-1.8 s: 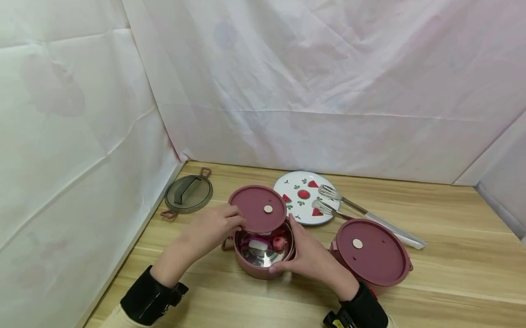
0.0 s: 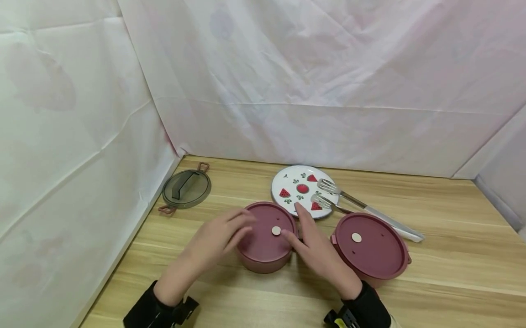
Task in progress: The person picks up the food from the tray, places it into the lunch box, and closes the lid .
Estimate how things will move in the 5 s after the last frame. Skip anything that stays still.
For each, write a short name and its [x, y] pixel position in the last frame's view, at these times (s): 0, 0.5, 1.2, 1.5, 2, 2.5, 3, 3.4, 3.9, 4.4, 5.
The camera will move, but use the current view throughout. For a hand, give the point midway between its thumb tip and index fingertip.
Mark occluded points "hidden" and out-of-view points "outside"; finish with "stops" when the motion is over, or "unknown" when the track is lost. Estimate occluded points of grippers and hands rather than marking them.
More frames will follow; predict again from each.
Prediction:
left hand: [256, 228] [259, 216] [259, 218] [258, 218] [258, 218] [257, 219] [258, 219] [258, 219] [259, 219] [271, 215] [302, 222]
right hand: [288, 218] [270, 210] [266, 213] [264, 216] [264, 216] [262, 216] [263, 217] [263, 218] [262, 218] [278, 211] [311, 212]

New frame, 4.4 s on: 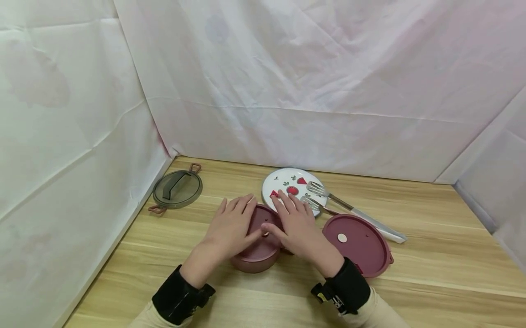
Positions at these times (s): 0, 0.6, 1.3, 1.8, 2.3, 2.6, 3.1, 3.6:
left hand: [261, 215] [290, 222] [328, 238] [334, 245] [333, 245] [333, 246] [333, 247] [335, 237]
right hand: [268, 212] [300, 212] [348, 212] [372, 225] [381, 246] [377, 249] [377, 250] [382, 242]

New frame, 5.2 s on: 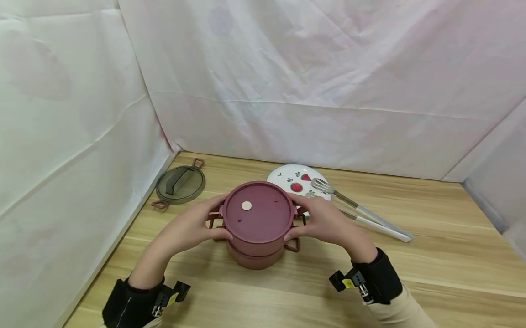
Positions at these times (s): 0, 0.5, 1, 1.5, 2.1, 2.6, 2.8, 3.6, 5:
left hand: [235, 216] [232, 217] [248, 200] unknown
right hand: [280, 219] [280, 220] [275, 201] [272, 203] [294, 211] [293, 229] [292, 230] [291, 234] [288, 241]

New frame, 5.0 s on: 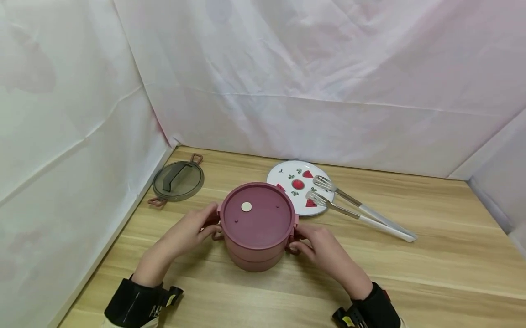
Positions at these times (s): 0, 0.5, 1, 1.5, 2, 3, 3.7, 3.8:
transparent gray lid with handle and clips: [178, 180] [178, 180] [178, 180] [178, 180] [180, 180] [185, 173] [234, 181] [239, 186]
left hand: [221, 223] [222, 223] [222, 223] [222, 219] [190, 175] [170, 167] [221, 167] [225, 171]

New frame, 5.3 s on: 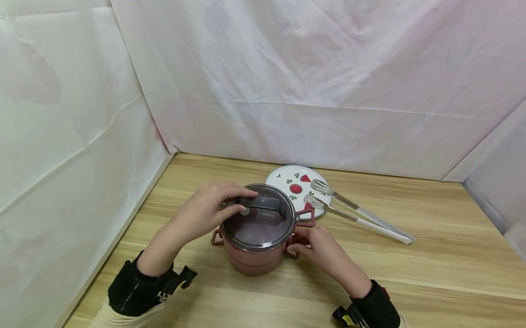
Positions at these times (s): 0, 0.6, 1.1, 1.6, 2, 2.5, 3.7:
left hand: [251, 203] [239, 195] [217, 210] [217, 213] [218, 213] [218, 214] [220, 202]
right hand: [286, 242] [292, 232] [305, 219] [299, 225] [298, 226] [294, 226] [296, 217]

